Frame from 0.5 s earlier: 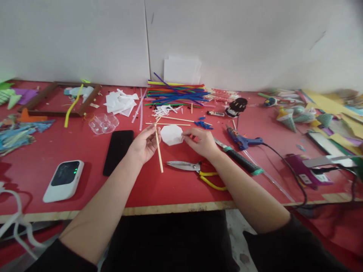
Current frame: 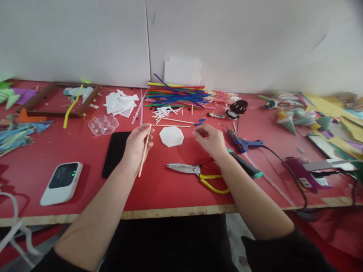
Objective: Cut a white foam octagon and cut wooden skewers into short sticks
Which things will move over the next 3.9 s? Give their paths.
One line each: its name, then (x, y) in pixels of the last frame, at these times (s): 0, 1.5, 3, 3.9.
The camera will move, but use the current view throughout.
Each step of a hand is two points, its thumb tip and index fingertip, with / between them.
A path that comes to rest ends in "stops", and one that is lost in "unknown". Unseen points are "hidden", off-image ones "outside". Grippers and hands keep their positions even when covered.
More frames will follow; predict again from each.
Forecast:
long wooden skewer: (145, 151) (155, 181) (156, 161) hidden
short wooden stick: hidden (183, 155) (192, 149) (192, 148)
scissors with red and yellow handles: (199, 172) (199, 172) (199, 172) (210, 169)
left hand: (151, 129)/(149, 125) (187, 161)/(182, 166) (164, 140)/(160, 135) (174, 150)/(165, 126)
right hand: (194, 133)/(195, 132) (184, 165)/(178, 152) (192, 152)/(191, 148) (216, 174)/(210, 169)

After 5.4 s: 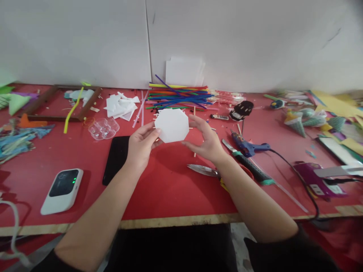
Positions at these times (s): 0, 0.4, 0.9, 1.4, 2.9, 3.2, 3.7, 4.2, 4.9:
white foam octagon: (172, 125) (172, 126) (171, 127) (164, 123) (181, 170) (174, 174) (172, 176) (172, 177) (169, 171)
scissors with red and yellow handles: (217, 175) (217, 175) (217, 175) (215, 173) (185, 126) stops
green and black utility knife: (247, 163) (247, 163) (247, 163) (247, 163) (247, 163) (246, 163) (239, 169) (215, 181) (200, 176)
left hand: (162, 129)/(157, 123) (161, 128)/(158, 122) (161, 128)/(158, 124) (154, 126)/(152, 123) (169, 171)/(171, 156) (160, 179)/(163, 164) (158, 181)/(160, 166) (168, 181)/(168, 167) (173, 195)/(183, 177)
right hand: (183, 143)/(188, 115) (183, 142)/(186, 118) (182, 143)/(185, 119) (218, 176)/(217, 175) (241, 149)/(244, 144) (248, 166)/(247, 158) (237, 170)/(233, 161) (215, 186)/(206, 168) (202, 184)/(189, 165)

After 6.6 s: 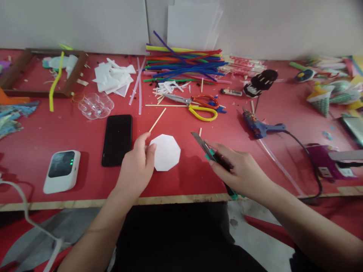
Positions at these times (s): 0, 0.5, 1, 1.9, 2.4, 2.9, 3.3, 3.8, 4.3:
white foam octagon: (165, 153) (169, 157) (173, 156) (177, 156) stops
green and black utility knife: (217, 162) (218, 164) (216, 165) (212, 169) (208, 168) (209, 168) (209, 168) (210, 166) (217, 176)
left hand: (154, 145)/(151, 135) (173, 178)/(145, 146) (169, 171)/(156, 145) (182, 174)/(185, 154) (185, 168)/(190, 154) stops
right hand: (214, 161)/(204, 143) (215, 164)/(207, 144) (212, 164)/(206, 145) (209, 167)/(201, 148) (204, 167)/(193, 151) (206, 167)/(193, 151) (206, 164)/(189, 150) (203, 163)/(191, 159) (212, 174)/(193, 161)

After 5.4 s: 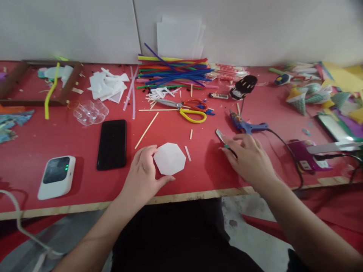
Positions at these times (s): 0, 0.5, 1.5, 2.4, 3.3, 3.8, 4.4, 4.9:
white foam octagon: (170, 159) (168, 150) (161, 152) (165, 156) (175, 168) (172, 163) stops
green and black utility knife: (234, 152) (236, 154) (236, 154) (236, 156) (215, 158) (212, 164) (202, 166) (201, 166)
left hand: (170, 176)/(159, 148) (163, 165)/(153, 148) (168, 170)/(148, 145) (175, 173)/(160, 149) (191, 186)/(170, 160) (171, 175)/(173, 159) (178, 171)/(180, 155) (178, 171)/(180, 153)
right hand: (225, 147)/(221, 140) (194, 151)/(193, 154) (193, 108)/(191, 102) (224, 158)/(231, 146) (212, 158)/(204, 149) (206, 162)/(200, 155) (198, 164)/(185, 152) (197, 165)/(185, 152)

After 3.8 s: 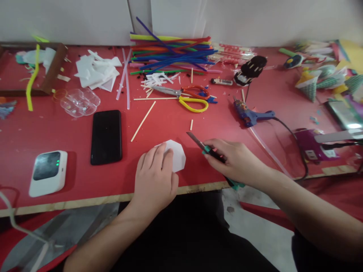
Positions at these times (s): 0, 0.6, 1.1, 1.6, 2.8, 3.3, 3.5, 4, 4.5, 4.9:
green and black utility knife: (215, 157) (204, 159) (203, 159) (202, 159) stops
left hand: (171, 168)/(172, 152) (178, 164)/(180, 147) (178, 164)/(180, 146) (177, 164)/(180, 146) (179, 173)/(173, 150) (181, 169)/(179, 149) (181, 166)/(179, 146) (177, 164)/(179, 146) stops
right hand: (208, 154)/(201, 147) (199, 156)/(185, 144) (199, 157)/(185, 144) (199, 157)/(186, 144) (199, 159)/(185, 145) (199, 159)/(185, 145) (199, 159)/(185, 145) (198, 156)/(182, 146) stops

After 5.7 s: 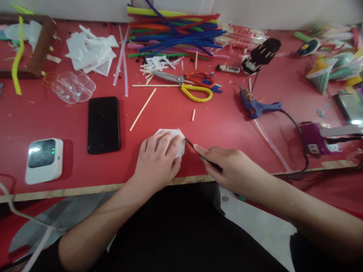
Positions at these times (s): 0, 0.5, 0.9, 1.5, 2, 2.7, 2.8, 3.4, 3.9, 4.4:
white foam octagon: (169, 144) (173, 145) (168, 142) (159, 130) (162, 132) (174, 131) (163, 124) (165, 125) (171, 131) (171, 138)
green and black utility knife: (212, 165) (245, 147) (248, 144) stops
thin white foam sliver: (181, 134) (181, 134) (181, 134) (169, 92) hidden hidden hidden hidden hidden hidden
left hand: (177, 156)/(180, 137) (183, 159)/(168, 125) (170, 156)/(160, 126) (172, 148)/(137, 124) (178, 149)/(141, 133) (158, 138)/(150, 115) (149, 132)/(138, 110) (152, 137)/(145, 113) (166, 154)/(152, 116) (153, 133)/(148, 154)
right hand: (207, 161)/(192, 147) (234, 140)/(230, 130) (209, 140)/(209, 132) (180, 92)/(172, 91) (170, 126)/(171, 123) (185, 123)/(184, 114) (186, 136)/(181, 105) (180, 143)/(178, 107) (192, 151)/(187, 113) (186, 126)/(196, 140)

